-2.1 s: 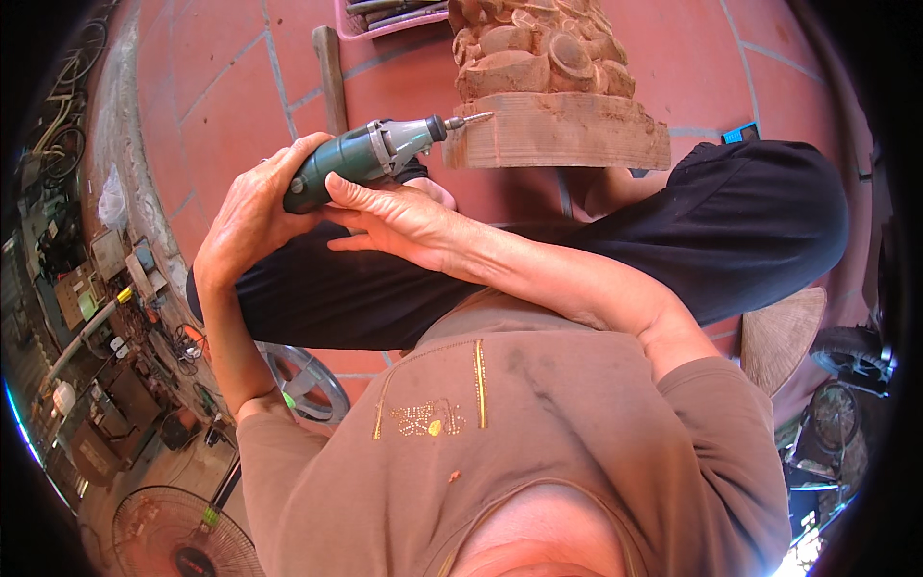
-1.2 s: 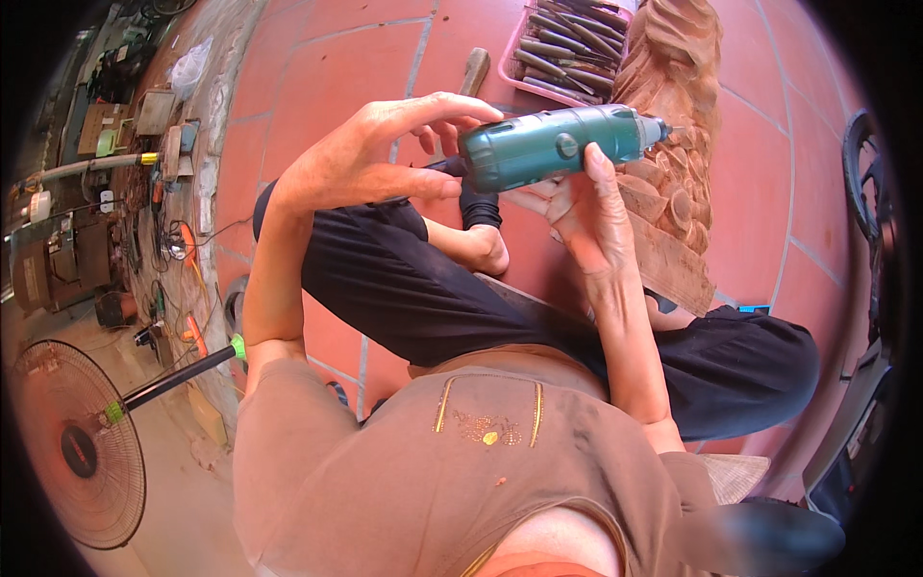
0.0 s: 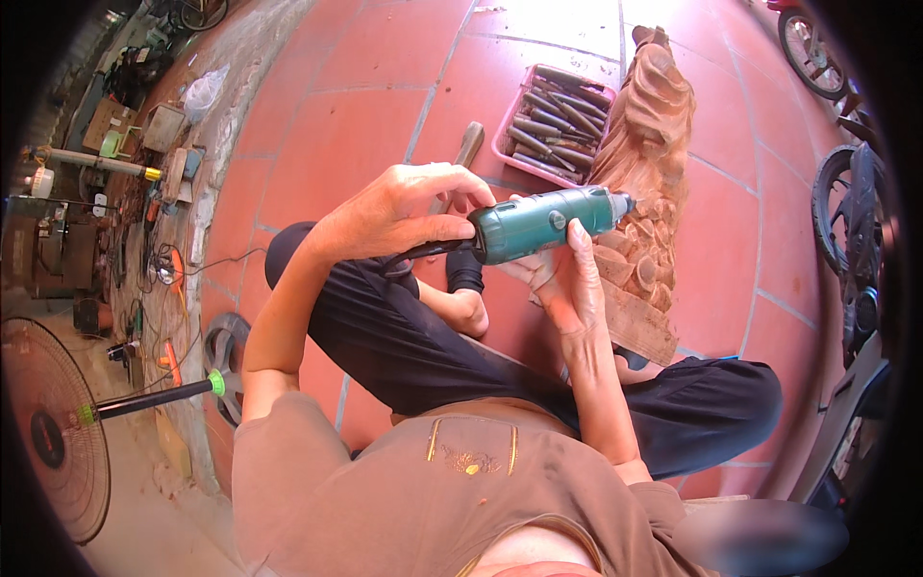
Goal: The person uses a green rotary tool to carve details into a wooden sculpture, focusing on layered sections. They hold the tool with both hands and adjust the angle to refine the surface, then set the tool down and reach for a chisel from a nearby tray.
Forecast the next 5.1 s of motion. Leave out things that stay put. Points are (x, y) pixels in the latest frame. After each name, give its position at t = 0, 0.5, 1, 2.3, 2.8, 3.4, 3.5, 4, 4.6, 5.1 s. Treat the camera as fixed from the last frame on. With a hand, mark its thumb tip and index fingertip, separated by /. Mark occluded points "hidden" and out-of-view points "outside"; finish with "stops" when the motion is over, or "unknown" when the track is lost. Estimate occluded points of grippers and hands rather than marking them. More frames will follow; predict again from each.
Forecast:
green rotary tool: (545, 222) (566, 226) (540, 230) (509, 208) (314, 119) (341, 196) (359, 191) (396, 168) (402, 159) (385, 171)
left hand: (470, 238)/(487, 197) (507, 262)/(551, 191) (503, 257)/(540, 194) (469, 236)/(501, 171) (323, 167)/(307, 98) (353, 219)/(339, 186) (367, 218)/(353, 184) (404, 194)/(390, 165) (409, 183)/(393, 158) (366, 179)/(347, 174)
right hand: (573, 221)/(528, 202) (521, 236)/(523, 205) (499, 239)/(495, 223) (456, 238)/(454, 207) (483, 228)/(480, 195) (537, 219)/(532, 192) (542, 218)/(537, 192) (549, 212)/(549, 191) (534, 213)/(538, 196) (579, 218)/(585, 195)

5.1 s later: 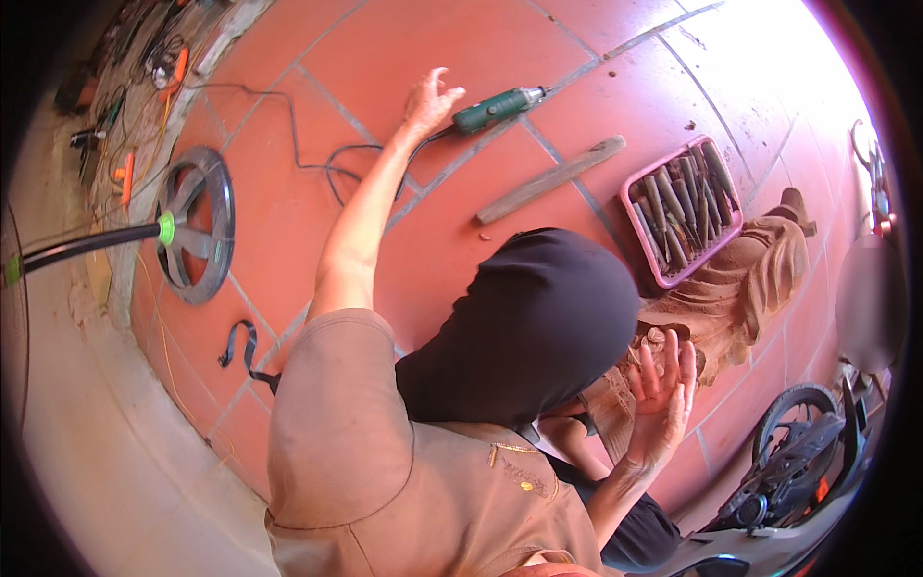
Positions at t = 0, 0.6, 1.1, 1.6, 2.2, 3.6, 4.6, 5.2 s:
black power cord: (300, 164) (318, 168) (304, 158) (268, 147) (500, 191) stops
left hand: (466, 95)/(446, 72) (344, 177)/(324, 163) (308, 186)/(303, 168) (286, 160)/(282, 138) (568, 122)/(587, 113) (645, 191)/(658, 183) (651, 193)/(651, 186) (655, 199)/(659, 186)
right hand: (681, 387)/(686, 341) (713, 417)/(724, 377) (749, 454)/(761, 414) (770, 490)/(787, 455) (762, 511)/(782, 479) (762, 487)/(780, 467) (764, 480)/(782, 462) (763, 479)/(781, 459)

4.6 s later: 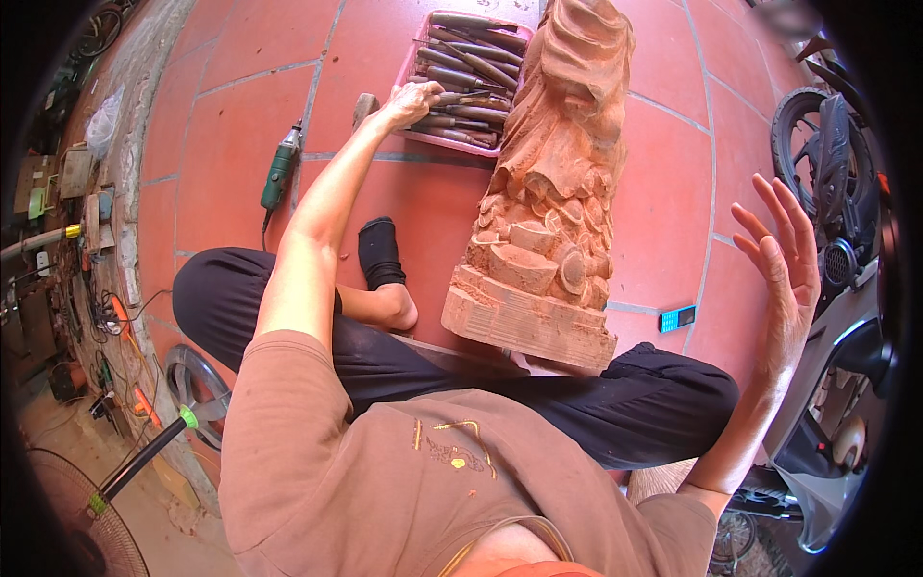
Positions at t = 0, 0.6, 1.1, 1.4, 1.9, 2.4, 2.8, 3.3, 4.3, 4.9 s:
dark-handled chisel: hidden hidden hidden hidden hidden hidden hidden (451, 88) (462, 89) (641, 195)
left hand: (437, 98)/(438, 93) (443, 99)/(440, 86) (449, 81)/(454, 64) (450, 89)/(457, 71) (450, 78)/(449, 76) (448, 80)/(452, 80) (439, 75)/(439, 73) (441, 83)/(434, 77) (445, 95)/(443, 91) (623, 193)/(626, 156)
right hand: (767, 226)/(779, 179) (763, 226)/(774, 178) (759, 218)/(766, 170) (759, 218)/(766, 173) (759, 219)/(767, 174) (760, 222)/(768, 175) (761, 221)/(768, 175) (761, 223)/(770, 177) (758, 221)/(762, 174) (666, 230)/(686, 162)

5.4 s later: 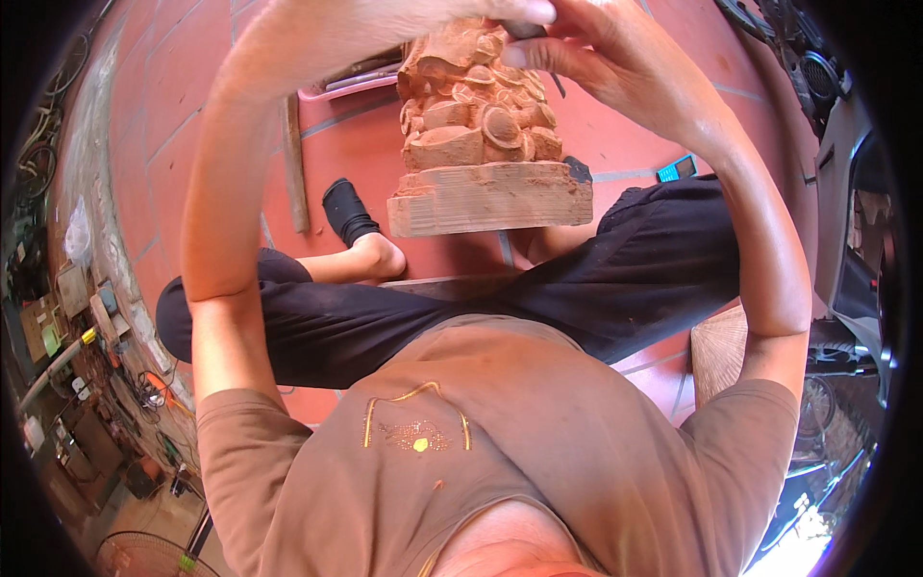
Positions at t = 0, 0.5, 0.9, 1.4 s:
dark-handled chisel: (531, 32) (557, 38) (581, 73) (589, 75)
left hand: (530, 20)/outside (404, 6)/outside (206, 110)/(216, 84) (213, 139)/(221, 116)
right hand: (537, 51)/(517, 10) (548, 66)/(508, 18) (564, 113)/(531, 85) (575, 115)/(564, 92)

